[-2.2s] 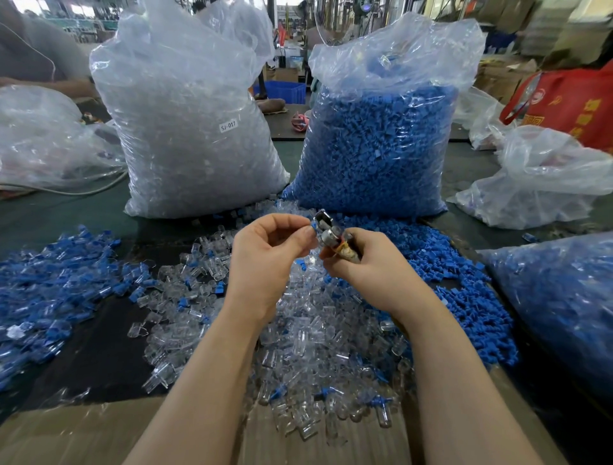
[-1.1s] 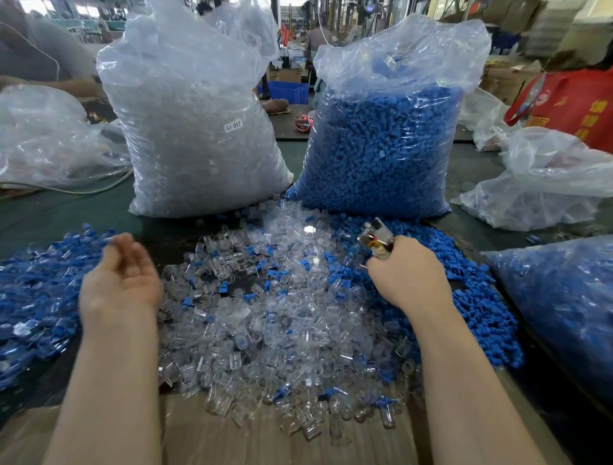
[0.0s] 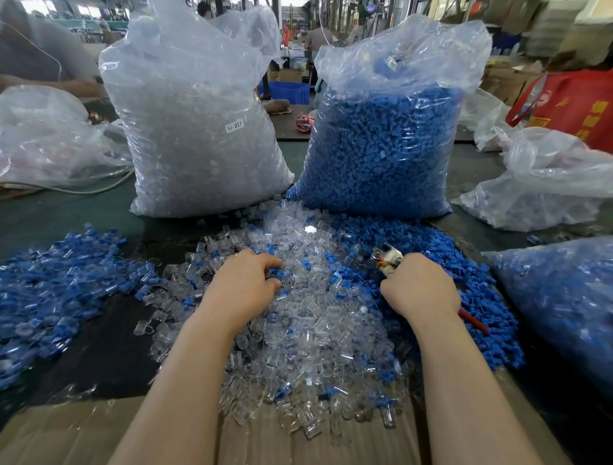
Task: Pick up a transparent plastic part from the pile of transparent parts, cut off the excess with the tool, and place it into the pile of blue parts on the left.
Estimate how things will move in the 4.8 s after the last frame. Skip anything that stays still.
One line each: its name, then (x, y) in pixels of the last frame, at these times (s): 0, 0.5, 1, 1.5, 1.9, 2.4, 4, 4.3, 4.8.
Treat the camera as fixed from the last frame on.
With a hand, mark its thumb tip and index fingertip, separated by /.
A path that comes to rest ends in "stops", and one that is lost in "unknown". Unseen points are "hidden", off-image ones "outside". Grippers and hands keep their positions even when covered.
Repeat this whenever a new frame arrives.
cutting pliers with taped handle: (390, 263) (383, 251) (381, 241) (383, 225) (374, 221) (362, 217) (341, 239) (341, 239) (368, 239)
small transparent plastic part: hidden (290, 274) (289, 273) (296, 248) (301, 242) (317, 231) (319, 221) (320, 222) hidden
left hand: (277, 276)/(282, 258) (295, 276)/(289, 264) (285, 272)/(288, 272) (298, 248)/(292, 253) (295, 239)/(295, 233) (313, 233)/(310, 231) (316, 226)/(316, 227) (315, 229)/(317, 230) unknown
right hand: (391, 283)/(400, 285) (380, 269)/(388, 268) (373, 253)/(380, 262) (362, 231)/(371, 244) (349, 230)/(351, 232) (335, 226)/(344, 232) (331, 253)/(342, 258) (338, 255)/(336, 257) (364, 250)/(373, 259)

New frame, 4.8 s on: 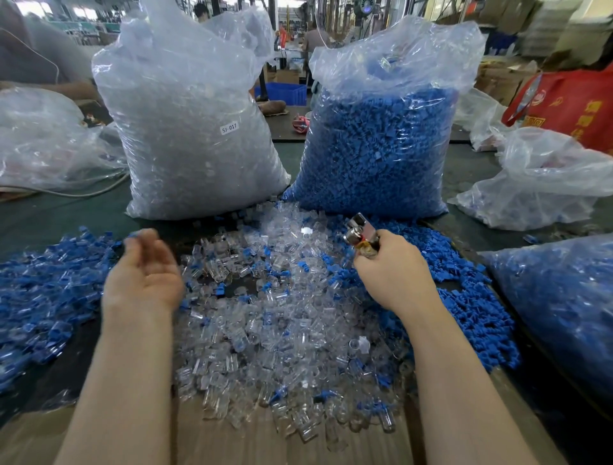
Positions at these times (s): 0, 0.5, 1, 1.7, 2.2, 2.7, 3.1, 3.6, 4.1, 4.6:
cutting pliers with taped handle: (364, 240) (354, 240) (322, 250) (399, 255) (363, 249) (354, 236) (352, 230) (356, 221) (362, 215) (363, 211)
small transparent plastic part: hidden hidden hidden hidden hidden hidden hidden (298, 269) (305, 242) (311, 243)
right hand: (360, 251)/(368, 259) (349, 252)/(360, 256) (324, 273)/(328, 251) (405, 285)/(436, 275) (366, 274)/(370, 275) (342, 256)/(355, 266) (341, 256)/(350, 261) (341, 249)/(350, 256) (338, 245)/(344, 249) (336, 238)/(340, 243)

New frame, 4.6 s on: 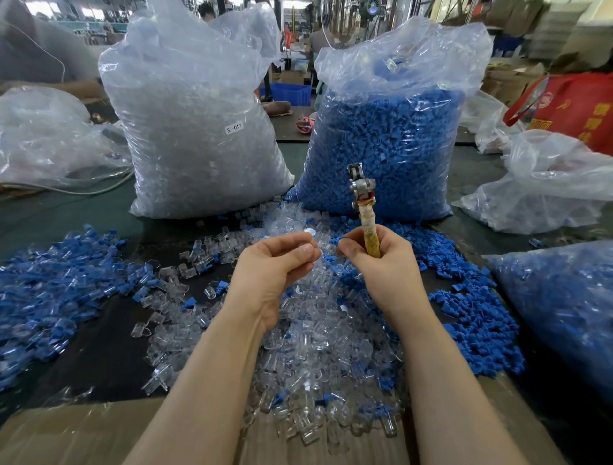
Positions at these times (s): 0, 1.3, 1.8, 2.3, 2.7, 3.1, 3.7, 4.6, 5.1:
cutting pliers with taped handle: (367, 213) (350, 213) (342, 213) (345, 233) (335, 246) (333, 247) (329, 247) (324, 246) (382, 239)
small transparent plastic part: (314, 244) (320, 242) (320, 239) (307, 227) (301, 225) (295, 219) (294, 218) (286, 220) hidden
left hand: (313, 250)/(311, 238) (321, 247)/(314, 240) (320, 242)/(320, 235) (303, 230)/(302, 227) (295, 224)/(295, 221) (291, 223)/(291, 219) (289, 223)/(289, 219) (282, 226)/(281, 222) unknown
right hand: (339, 239)/(343, 244) (330, 241)/(337, 247) (328, 238)/(327, 242) (341, 272)/(338, 263) (338, 286)/(333, 272) (345, 283)/(337, 280) (337, 287)/(332, 270) (337, 283)/(331, 274) (391, 262)/(396, 256)

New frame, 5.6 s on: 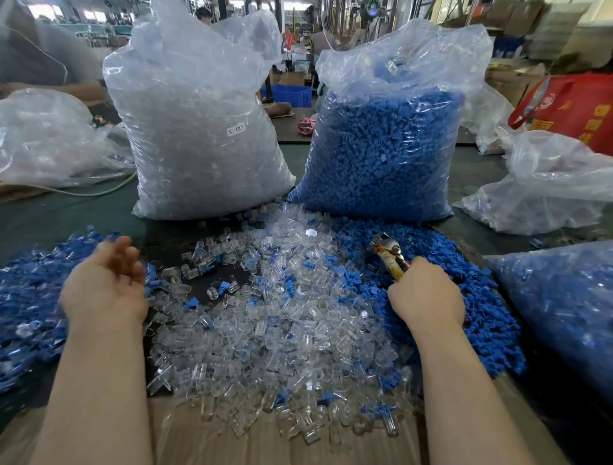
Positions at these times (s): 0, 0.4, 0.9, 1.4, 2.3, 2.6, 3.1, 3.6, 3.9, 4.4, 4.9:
cutting pliers with taped handle: (391, 259) (386, 257) (381, 256) (380, 255) (376, 258) (371, 258) (371, 248) (372, 229) (369, 228) (369, 258) (363, 213)
small transparent plastic part: hidden hidden hidden hidden hidden (269, 268) (279, 253) (295, 234) (290, 235) (285, 237) (308, 236)
left hand: (119, 240)/(124, 236) (217, 265)/(197, 256) (263, 253)/(236, 238) (264, 256)/(222, 251) (272, 256)/(263, 235) (273, 272)/(270, 259) (285, 252)/(284, 249) (288, 238)/(299, 235) (289, 228)/(292, 239) (279, 236)/(283, 230) (309, 238)/(303, 234)
right hand: (399, 284)/(413, 277) (396, 281)/(413, 274) (391, 282)/(400, 275) (393, 281)/(403, 275) (386, 282)/(394, 278) (383, 282)/(391, 282) (376, 270)/(386, 272) (362, 250)/(370, 258) (361, 247)/(367, 256) (383, 281)/(389, 283) (345, 235)/(353, 250)

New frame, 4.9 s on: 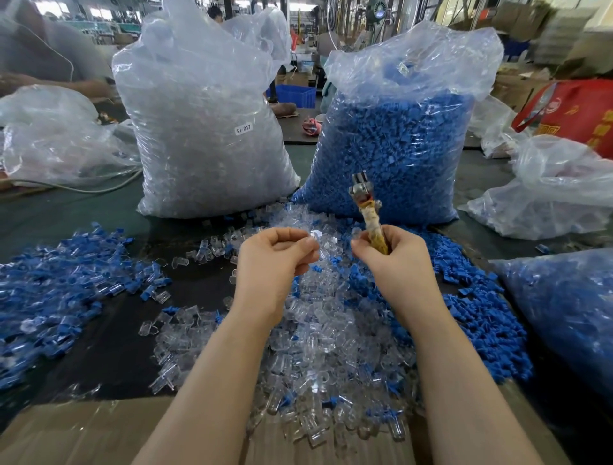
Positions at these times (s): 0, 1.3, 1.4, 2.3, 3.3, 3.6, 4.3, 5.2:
cutting pliers with taped handle: (370, 215) (376, 260) (375, 260) (354, 212) (339, 223) (338, 240) (329, 247) (329, 247)
small transparent plastic part: (314, 237) (314, 240) (315, 241) (317, 240) (316, 235) (303, 222) stops
left hand: (315, 239)/(308, 235) (313, 244)/(308, 238) (313, 244)/(308, 239) (317, 242)/(314, 239) (315, 239)/(314, 236) (299, 224)/(297, 220) (292, 221)/(292, 217) (292, 226)/(292, 221)
right hand: (351, 237)/(359, 252) (386, 280)/(391, 282) (385, 279)/(392, 282) (335, 241)/(339, 239) (330, 252)/(334, 249) (332, 274)/(338, 268) (337, 278)/(333, 278) (333, 282)/(332, 276)

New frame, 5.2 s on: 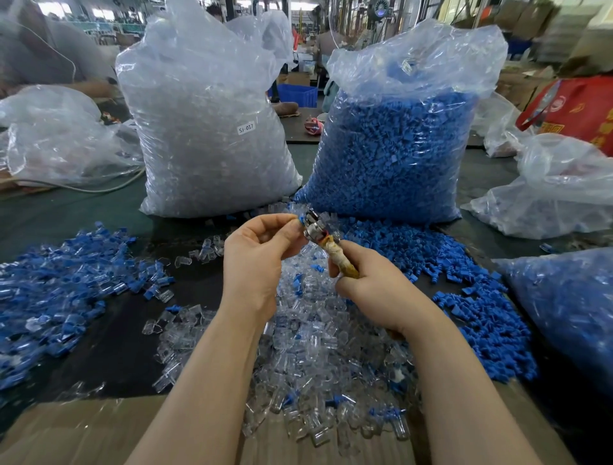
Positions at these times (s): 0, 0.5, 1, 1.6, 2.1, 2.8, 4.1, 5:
cutting pliers with taped handle: (331, 246) (377, 237) (373, 260) (380, 247) (380, 217) (361, 211) (344, 245) (339, 249)
small transparent plastic part: hidden hidden hidden (243, 272) (298, 238) (321, 238) (314, 226) (309, 226)
right hand: (336, 282)/(335, 275) (376, 248)/(376, 250) (385, 285)/(394, 287) (383, 263)/(395, 265) (363, 240)/(364, 242) (339, 232)/(347, 242) (338, 276)/(339, 272) (346, 279)/(341, 275)

